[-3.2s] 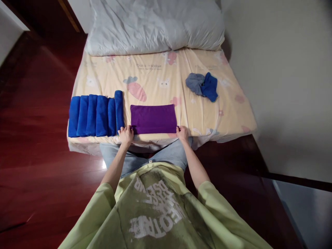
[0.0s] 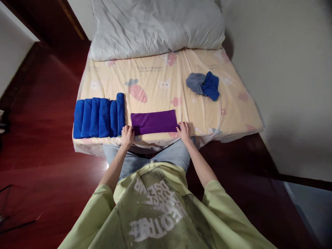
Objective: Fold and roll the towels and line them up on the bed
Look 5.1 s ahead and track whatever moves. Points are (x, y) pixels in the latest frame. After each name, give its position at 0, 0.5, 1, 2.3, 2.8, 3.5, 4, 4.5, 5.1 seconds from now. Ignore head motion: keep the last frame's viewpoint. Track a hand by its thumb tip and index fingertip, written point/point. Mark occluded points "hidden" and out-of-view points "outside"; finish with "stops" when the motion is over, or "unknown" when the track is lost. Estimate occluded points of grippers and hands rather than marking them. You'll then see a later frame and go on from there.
left hand: (133, 131)/(134, 129) (136, 136)/(138, 127) (133, 137)/(138, 131) (132, 129)/(133, 127) (133, 132)/(133, 129) (135, 134)/(137, 128) (131, 125)/(133, 123) (131, 119)/(133, 118) (135, 122)/(137, 120)
right hand: (178, 127)/(177, 124) (175, 131)/(171, 126) (178, 133)/(172, 128) (175, 124)/(174, 122) (174, 125)/(174, 124) (174, 129)/(170, 124) (174, 121)/(173, 118) (171, 117)/(172, 115) (171, 122)/(170, 118)

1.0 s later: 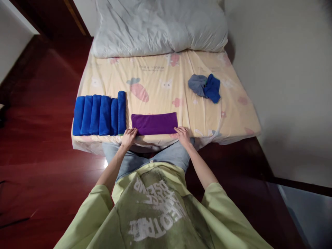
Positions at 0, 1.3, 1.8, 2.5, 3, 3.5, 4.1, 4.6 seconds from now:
purple towel: (155, 124) (154, 123) (154, 124) (154, 123) (155, 121) (154, 119) (154, 118) (148, 131)
left hand: (134, 136)/(139, 130) (133, 128)/(134, 126) (133, 131)/(134, 128) (136, 133)/(137, 127) (132, 123)/(134, 122) (132, 118)/(134, 116) (136, 121)/(138, 120) (124, 122)/(127, 122)
right hand: (178, 133)/(173, 129) (175, 125)/(175, 123) (175, 126)/(175, 124) (175, 130)/(171, 125) (175, 121)/(174, 118) (172, 117)/(173, 115) (173, 122)/(171, 118) (167, 139)/(161, 138)

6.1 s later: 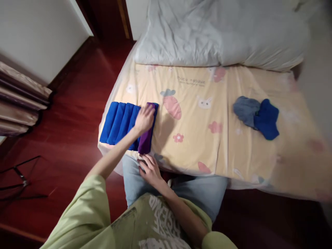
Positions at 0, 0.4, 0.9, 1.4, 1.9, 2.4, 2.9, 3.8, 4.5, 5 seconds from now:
blue towel with green trim: (267, 120) (267, 120) (267, 120) (267, 120) (266, 116) (264, 125) (217, 157) (214, 154) (207, 173) (202, 240)
left hand: (152, 117)/(155, 110) (166, 138)/(167, 131) (190, 149)/(188, 147) (190, 148)/(187, 147) (187, 151)/(188, 146) (188, 151)/(187, 146) (187, 151)/(187, 145) (190, 150)/(190, 145) (183, 185)/(185, 180) outside
right hand: (140, 166)/(136, 161) (168, 184)/(163, 180) (207, 177)/(202, 173) (260, 150)/(274, 152) (265, 136)/(281, 138) (254, 140)/(252, 142) (198, 175)/(196, 169) (217, 168)/(215, 165) (198, 196)/(195, 184) outside

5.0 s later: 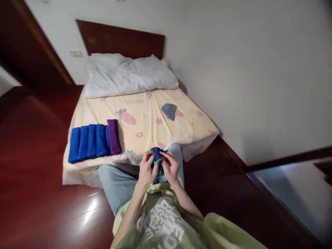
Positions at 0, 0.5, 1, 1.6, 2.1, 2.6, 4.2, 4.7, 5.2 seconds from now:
blue towel with green trim: (157, 158) (160, 167) (160, 165) (151, 159) (154, 147) (139, 173) (91, 163) (89, 167) (111, 148)
left hand: (156, 160)/(158, 156) (153, 184)/(159, 177) (154, 173)/(156, 170) (143, 167)/(147, 163) (147, 155)/(151, 151) unknown
right hand: (163, 157)/(158, 152) (161, 169)/(156, 167) (160, 165)/(157, 164) (152, 164)/(149, 162) (165, 146)/(163, 146) (167, 150)/(163, 148) (132, 160)/(135, 159) (152, 163)/(152, 164) (172, 139)/(172, 141)

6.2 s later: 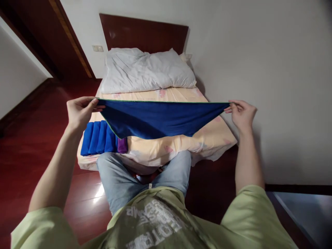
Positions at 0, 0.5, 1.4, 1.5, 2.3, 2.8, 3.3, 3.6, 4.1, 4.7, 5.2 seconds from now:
blue towel with green trim: (161, 118) (163, 121) (167, 142) (163, 140) (158, 133) (158, 133) (158, 133) (158, 133) (160, 135) (161, 137) (160, 138)
left hand: (99, 97)/(97, 100) (106, 104)/(102, 107) (131, 115)/(130, 117) (132, 117)/(131, 118) (152, 131)/(151, 126) (157, 137)/(157, 130) (157, 138)/(157, 131) (157, 137)/(157, 132) (135, 155)/(138, 153) (136, 160)/(139, 160) (147, 140)/(145, 136)
right hand: (231, 104)/(228, 101) (243, 110)/(239, 105) (208, 116)/(207, 117) (198, 116)/(198, 118) (184, 115)/(188, 113) (182, 109)/(185, 107) (181, 120)/(181, 119) (194, 147)/(195, 148) (194, 144)/(197, 148) (197, 149)/(198, 150) (177, 136)/(179, 131)

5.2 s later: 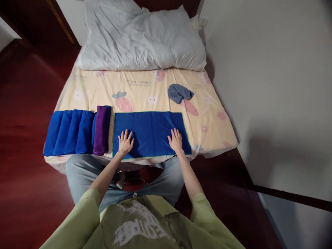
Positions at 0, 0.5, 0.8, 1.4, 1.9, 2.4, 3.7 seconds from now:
left hand: (132, 140)/(131, 133) (133, 137)/(131, 130) (133, 138)/(131, 130) (133, 138)/(131, 130) (128, 127)/(123, 122) (127, 119)/(119, 114) (122, 153)/(120, 144)
right hand: (170, 136)/(172, 130) (170, 120)/(172, 116) (176, 114)/(178, 112) (179, 130)/(182, 126) (180, 131)/(182, 126) (180, 130)/(183, 125) (151, 170)/(150, 167)

